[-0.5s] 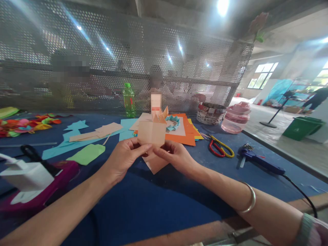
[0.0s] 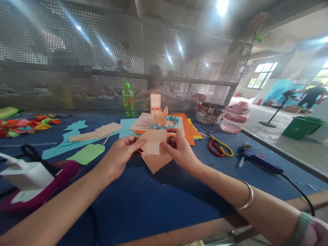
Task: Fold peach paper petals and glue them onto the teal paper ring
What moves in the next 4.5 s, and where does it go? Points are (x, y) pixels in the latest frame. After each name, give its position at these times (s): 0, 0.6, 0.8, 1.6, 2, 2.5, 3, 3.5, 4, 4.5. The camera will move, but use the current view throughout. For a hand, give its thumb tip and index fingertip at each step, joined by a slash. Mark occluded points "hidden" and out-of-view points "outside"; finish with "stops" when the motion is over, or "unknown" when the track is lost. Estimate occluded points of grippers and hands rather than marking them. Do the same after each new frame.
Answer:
folded peach paper petal: (153, 142) (154, 151) (152, 153) (153, 158) (156, 156) stops
left hand: (150, 141)/(148, 142) (150, 144)/(145, 145) (151, 144)/(147, 143) (155, 167)/(156, 163) (155, 160)/(153, 165) (154, 156)/(154, 161) (155, 158)/(154, 162) (154, 158)/(154, 161) (153, 158)/(152, 162) (151, 158)/(150, 156)
right hand: (162, 143)/(165, 133) (174, 148)/(161, 141) (167, 154)/(154, 149) (159, 166)/(158, 164) (165, 160)/(160, 160) (162, 161)/(162, 160) (161, 163)/(162, 159) (160, 156)/(162, 158) (155, 162)/(162, 160) (157, 163)/(162, 161)

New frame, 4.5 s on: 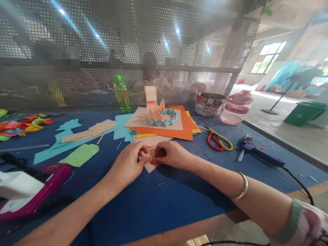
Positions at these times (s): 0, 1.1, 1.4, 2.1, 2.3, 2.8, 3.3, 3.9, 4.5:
left hand: (147, 156)/(146, 155) (147, 157)/(143, 154) (145, 156)/(142, 155) (144, 156)/(139, 155) (150, 159)/(144, 158) (142, 158)/(137, 154) (141, 158)/(138, 155) (142, 158)/(138, 155) (145, 143)/(138, 150)
right hand: (153, 162)/(158, 159) (153, 163)/(158, 159) (153, 163)/(158, 158) (154, 165)/(157, 158) (154, 166)/(158, 159) (154, 165)/(158, 159) (172, 147)/(160, 145) (166, 150)/(159, 153) (161, 142)/(158, 144)

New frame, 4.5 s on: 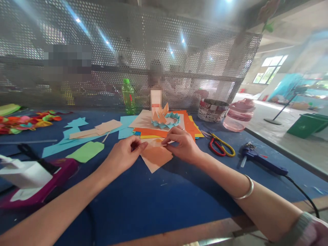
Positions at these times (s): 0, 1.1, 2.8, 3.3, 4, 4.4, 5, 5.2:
folded peach paper petal: (155, 152) (154, 140) (154, 139) (155, 136) stops
left hand: (150, 143)/(142, 150) (155, 149)/(158, 148) (159, 152)/(157, 146) (156, 147)/(159, 151) (155, 149)/(160, 150) (155, 148)/(160, 149) (159, 149)/(160, 153) (159, 150)/(159, 154)
right hand: (165, 144)/(162, 145) (156, 148)/(159, 147) (154, 147)/(159, 151) (157, 143)/(164, 149) stops

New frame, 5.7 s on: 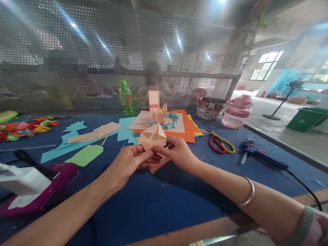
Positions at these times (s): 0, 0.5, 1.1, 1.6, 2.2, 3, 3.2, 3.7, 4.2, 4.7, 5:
folded peach paper petal: (153, 137) (153, 137) (159, 132) (152, 137) (151, 139) (153, 138) (153, 139) (152, 138) (152, 139) (154, 141) (154, 141)
left hand: (157, 150)/(157, 154) (157, 151)/(156, 155) (151, 145)/(144, 139) (151, 147)/(152, 146) (153, 147)/(149, 148) (152, 149)/(149, 151) (153, 150)/(150, 151) (153, 149)/(149, 150) (153, 149)/(149, 150) (153, 152)/(150, 151) (153, 150)/(150, 147)
right hand: (153, 148)/(155, 148) (156, 145)/(155, 151) (159, 144)/(158, 145) (156, 148)/(156, 152) (152, 150)/(156, 159) (152, 153)/(154, 159) (152, 154)/(154, 160) (151, 153)/(153, 161) (150, 153)/(153, 162) (148, 159)/(151, 163) (148, 159)/(152, 164)

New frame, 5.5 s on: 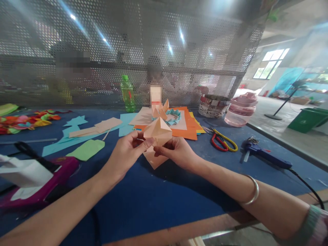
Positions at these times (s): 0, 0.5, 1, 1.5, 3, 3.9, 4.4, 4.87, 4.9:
left hand: (155, 140)/(150, 139) (158, 142)/(155, 145) (157, 142)/(155, 145) (158, 145)/(155, 147) (148, 134)/(153, 142) (157, 144)/(154, 145) (157, 144)/(156, 145) (154, 136)/(154, 148) (155, 137)/(154, 148)
right hand: (153, 149)/(153, 150) (151, 149)/(153, 153) (152, 148)/(154, 153) (153, 148)/(153, 152) (154, 150)/(156, 157) (151, 154)/(154, 158) stops

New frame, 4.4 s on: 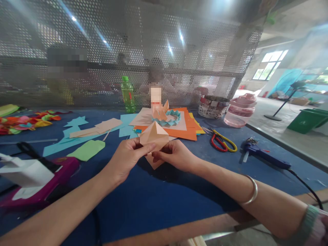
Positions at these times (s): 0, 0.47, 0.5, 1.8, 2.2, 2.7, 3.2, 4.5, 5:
folded peach paper petal: (155, 137) (156, 137) (156, 137) (157, 142) (157, 145) (155, 142) (155, 143) (153, 149) (159, 150)
left hand: (158, 144)/(156, 146) (154, 137)/(154, 148) (155, 138)/(154, 149) (159, 150)/(156, 151) (160, 154)/(158, 152) (156, 143)/(155, 146) (154, 138)/(151, 145) (154, 141)/(151, 144) (160, 161)/(161, 148)
right hand: (151, 155)/(153, 161) (151, 153)/(154, 160) (151, 154)/(154, 160) (168, 130)/(163, 141) (166, 130)/(164, 141) (162, 138)/(166, 143) (160, 141)/(160, 142) (161, 143)/(160, 137) (162, 142)/(164, 137)

